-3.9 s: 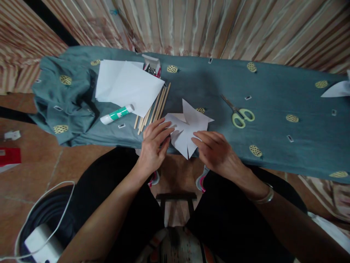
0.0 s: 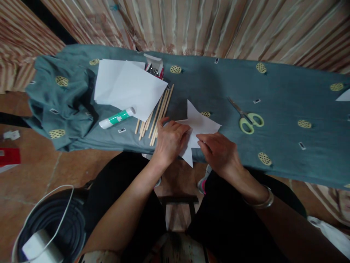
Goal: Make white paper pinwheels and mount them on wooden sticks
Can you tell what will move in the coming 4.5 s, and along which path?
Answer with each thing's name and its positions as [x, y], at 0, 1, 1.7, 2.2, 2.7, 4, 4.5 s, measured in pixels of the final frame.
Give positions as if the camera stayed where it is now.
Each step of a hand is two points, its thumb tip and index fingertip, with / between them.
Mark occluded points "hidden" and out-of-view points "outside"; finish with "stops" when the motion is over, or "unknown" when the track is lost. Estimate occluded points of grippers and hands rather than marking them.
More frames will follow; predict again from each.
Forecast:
left hand: [188, 131]/[190, 131] [188, 130]/[192, 127] [187, 133]/[191, 128] [188, 133]/[192, 129] [190, 135]/[193, 135] [188, 138]/[190, 138] [188, 138]/[191, 139]
right hand: [200, 141]/[195, 139] [201, 141]/[195, 138] [200, 142]/[193, 139] [199, 142]/[191, 139] [199, 140]/[192, 140] [218, 141]/[210, 134] [214, 143]/[208, 130]

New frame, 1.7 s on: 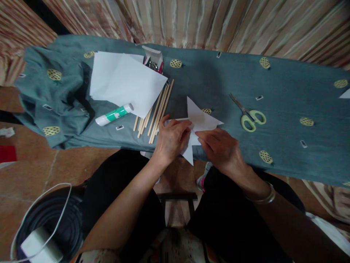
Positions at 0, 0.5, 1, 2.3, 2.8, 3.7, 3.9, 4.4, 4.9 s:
left hand: [187, 131]/[192, 125] [188, 130]/[192, 126] [191, 132]/[193, 133] [188, 135]/[190, 136] stops
right hand: [201, 139]/[193, 137] [200, 139]/[192, 137] [200, 138]/[193, 137] [219, 139]/[211, 131] [215, 140]/[209, 127] [234, 126]/[225, 121] [231, 110]/[226, 105] [220, 114]/[217, 113] [212, 121]/[210, 115]

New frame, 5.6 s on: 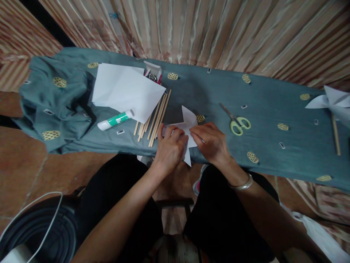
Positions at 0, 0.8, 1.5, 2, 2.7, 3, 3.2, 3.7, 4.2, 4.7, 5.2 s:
right hand: [192, 132]/[188, 133] [206, 126]/[211, 130] [207, 123]/[206, 125] [201, 126]/[205, 130] [198, 128]/[196, 129] [193, 133]/[187, 134] [192, 133]/[187, 137] [191, 133]/[189, 137] [191, 134]/[189, 137] [192, 137]/[187, 138] [194, 137]/[186, 138]

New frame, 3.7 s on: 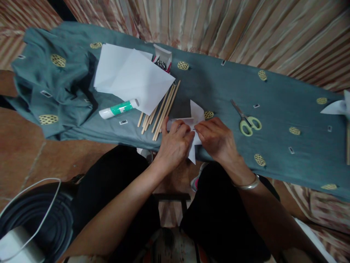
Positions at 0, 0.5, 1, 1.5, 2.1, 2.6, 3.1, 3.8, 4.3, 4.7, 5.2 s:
white paper pinwheel: [193, 128] [193, 128] [193, 128] [193, 127] [189, 129] [188, 130] [187, 128] [189, 129] [191, 126] [192, 123] [202, 108]
left hand: [193, 137]/[194, 137] [192, 137]/[195, 136] [192, 138]/[195, 136] [192, 138]/[196, 135] [172, 126]/[177, 119] [176, 143]/[179, 137] [175, 152]/[176, 145] [186, 141]/[182, 136] [187, 138]/[182, 134] [185, 129]/[189, 133] [201, 97]/[208, 98]
right hand: [198, 129]/[195, 133] [198, 130]/[194, 133] [199, 133]/[193, 134] [200, 133]/[192, 134] [200, 141]/[191, 133] [197, 143]/[191, 134] [196, 138]/[193, 135] [195, 141]/[192, 135] [195, 133]/[191, 133] [193, 131]/[192, 131] [205, 129]/[201, 111]

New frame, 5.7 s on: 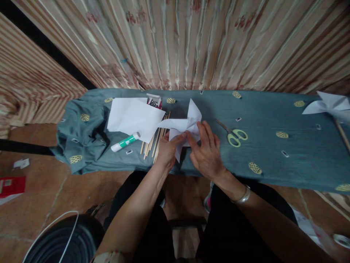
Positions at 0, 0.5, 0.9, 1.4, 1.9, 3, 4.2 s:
white paper pinwheel: [185, 129] [179, 130] [180, 130] [188, 133] [193, 133] [195, 137] [195, 139]
left hand: [189, 133]/[184, 131] [182, 133]/[178, 132] [183, 133]/[178, 131] [189, 136]/[184, 132] [197, 139]/[191, 133] [197, 142]/[193, 135] [195, 144]/[193, 146]
right hand: [193, 149]/[184, 133] [188, 149]/[180, 133] [187, 149]/[179, 133] [194, 140]/[212, 112] [195, 137]/[206, 116] [195, 138]/[203, 123] [194, 142]/[197, 129]

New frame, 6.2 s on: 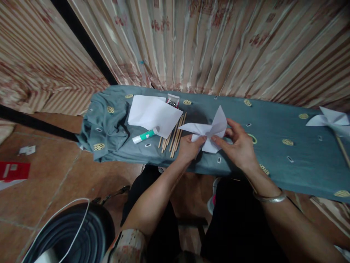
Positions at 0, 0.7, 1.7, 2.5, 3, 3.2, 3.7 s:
white paper pinwheel: [208, 133] [196, 125] [179, 120] [147, 114] stops
left hand: [207, 137]/[205, 139] [195, 127]/[191, 127] [180, 122]/[177, 124] [147, 114]/[145, 116] [144, 113]/[141, 114] stops
right hand: [212, 137]/[220, 120] [228, 137]/[224, 133] [202, 134]/[197, 136] [172, 104]/[172, 106] [173, 104]/[173, 105] [173, 105]/[173, 105] [169, 103]/[170, 101]

